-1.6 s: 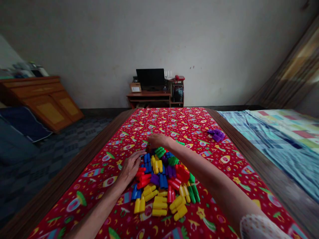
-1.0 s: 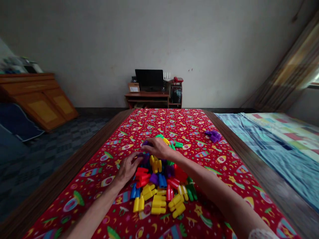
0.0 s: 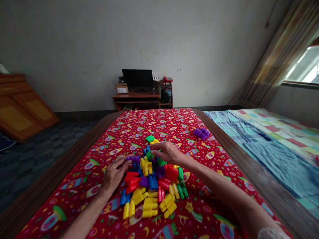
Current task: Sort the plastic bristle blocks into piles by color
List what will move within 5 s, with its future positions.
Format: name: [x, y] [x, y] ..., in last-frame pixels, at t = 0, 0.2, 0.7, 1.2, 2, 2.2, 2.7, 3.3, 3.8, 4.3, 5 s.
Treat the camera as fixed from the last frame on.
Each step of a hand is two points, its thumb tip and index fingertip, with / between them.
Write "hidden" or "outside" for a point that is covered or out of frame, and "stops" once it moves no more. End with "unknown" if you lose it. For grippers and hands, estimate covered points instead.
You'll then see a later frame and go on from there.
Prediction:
purple block: [135, 160] [133, 159] [206, 133] hidden hidden hidden hidden hidden hidden hidden hidden
purple block: [160, 171] [160, 171] [160, 171] [160, 171] [187, 134] [204, 130] hidden hidden hidden hidden hidden
green block: [169, 145] [169, 145] [169, 145] [169, 145] [169, 145] [169, 145] [169, 145] [178, 131] [177, 134] stops
green block: [150, 139] [150, 139] [150, 139] [150, 139] [150, 139] [150, 139] [150, 139] [150, 139] [147, 139] [172, 131] hidden
right hand: [153, 151]/[150, 150] [135, 165]/[136, 161] [210, 133]/[206, 132] [207, 133]/[206, 133] [184, 134]/[184, 134] [202, 125]/[200, 128] [201, 126]/[199, 124] [179, 134]/[177, 132] [148, 140]/[150, 136] [173, 132]/[170, 131] [169, 141]/[167, 142]

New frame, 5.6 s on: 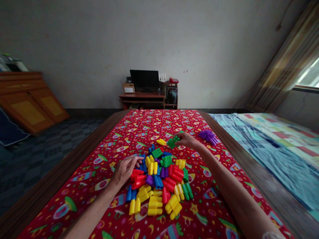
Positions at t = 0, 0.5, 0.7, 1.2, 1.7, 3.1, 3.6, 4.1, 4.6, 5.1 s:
green block: [175, 139] [152, 156] [173, 136] [184, 137] [184, 137] hidden hidden hidden hidden hidden
green block: [171, 143] [143, 161] [140, 160] [142, 160] [150, 150] hidden hidden hidden hidden hidden
green block: [157, 153] [157, 153] [157, 153] [157, 153] hidden [165, 140] [189, 136] hidden hidden hidden
green block: [167, 161] [167, 161] [167, 161] [167, 161] [167, 161] [167, 161] [167, 161] [168, 158] [182, 125] hidden
left hand: [138, 157]/[143, 160] [144, 163]/[145, 160] [143, 160]/[144, 158] [144, 161]/[144, 160] [145, 162]/[142, 158] [140, 161]/[144, 160] stops
right hand: [174, 145]/[171, 143] [153, 158]/[148, 153] [174, 142]/[169, 139] [186, 133]/[182, 129] [155, 151]/[153, 150] [165, 145]/[161, 141] [194, 137]/[186, 138] [172, 155]/[166, 155] [185, 125]/[183, 124] [181, 132]/[177, 133]

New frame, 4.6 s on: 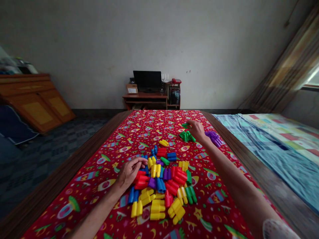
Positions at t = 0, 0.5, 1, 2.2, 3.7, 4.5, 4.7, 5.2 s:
blue block: [171, 157] [171, 157] hidden [171, 161] [227, 159] stops
blue block: [155, 150] [155, 150] [155, 150] [155, 150] [152, 153] [220, 154] [225, 155] hidden
blue block: hidden hidden hidden hidden [144, 159] [141, 158] [139, 154] [147, 172]
left hand: [142, 162]/[146, 163] [142, 162]/[146, 164] [143, 162]/[147, 163] [142, 162]/[147, 163] [139, 159]/[143, 153] [142, 161]/[141, 151] [141, 157]/[138, 149] [157, 172]/[157, 157]
right hand: [188, 126]/[186, 125] [184, 133]/[180, 133] [164, 166]/[161, 161] [174, 165]/[172, 162] [155, 151]/[150, 153] [220, 155]/[221, 153] [217, 153]/[218, 152] [168, 168]/[164, 165]

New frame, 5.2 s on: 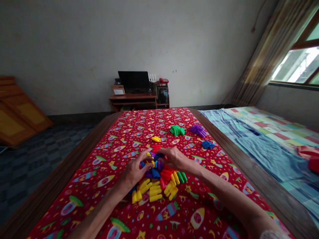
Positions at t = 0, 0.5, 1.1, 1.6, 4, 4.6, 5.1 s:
blue block: [159, 157] [211, 139] [205, 143] [205, 143] hidden hidden hidden
purple block: [160, 165] [160, 165] [160, 165] hidden [199, 127] [198, 128] hidden
left hand: [152, 162]/[151, 151] [143, 159]/[149, 159] [139, 155]/[143, 151] [140, 156]/[143, 152] [139, 157]/[143, 155] stops
right hand: [161, 158]/[157, 156] [212, 140]/[209, 140] [204, 138]/[200, 138] [160, 164]/[155, 165] [202, 123]/[199, 123] [204, 127]/[200, 124] [205, 123]/[200, 121]

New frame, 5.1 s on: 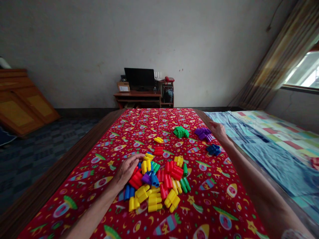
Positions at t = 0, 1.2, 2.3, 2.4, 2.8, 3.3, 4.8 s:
blue block: hidden hidden [150, 174] [149, 171] [171, 149] [218, 137] [228, 159]
green block: [185, 169] [185, 169] [185, 169] [185, 169] [185, 169] [185, 169] [187, 147]
right hand: [212, 126]/[207, 123] [193, 152]/[192, 148] [150, 179]/[146, 169] [148, 177]/[146, 167] [170, 147]/[174, 152] [218, 138]/[217, 140] [188, 144]/[185, 144]

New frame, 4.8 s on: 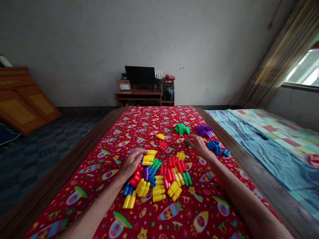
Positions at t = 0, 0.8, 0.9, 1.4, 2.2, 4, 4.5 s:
green block: [188, 142] [187, 143] [187, 143] [187, 143] [187, 143] [184, 129] [184, 129]
green block: [187, 179] [191, 148] [190, 143] [189, 144] [189, 144] [186, 130] [187, 130]
green block: [157, 163] [157, 163] [157, 163] [157, 163] [158, 154] [183, 125] hidden
blue block: [152, 171] [152, 171] [152, 171] [152, 171] [150, 162] stops
left hand: [143, 155]/[148, 154] [143, 155]/[147, 154] [143, 155]/[147, 155] [144, 155]/[148, 154] [150, 160]/[153, 159] [147, 157]/[149, 157] [147, 157]/[150, 157]
right hand: [189, 140]/[185, 140] [189, 154]/[187, 148] [187, 148]/[185, 144] [166, 155]/[164, 154] [160, 157]/[162, 157] [182, 119]/[183, 123] [189, 117]/[183, 121]

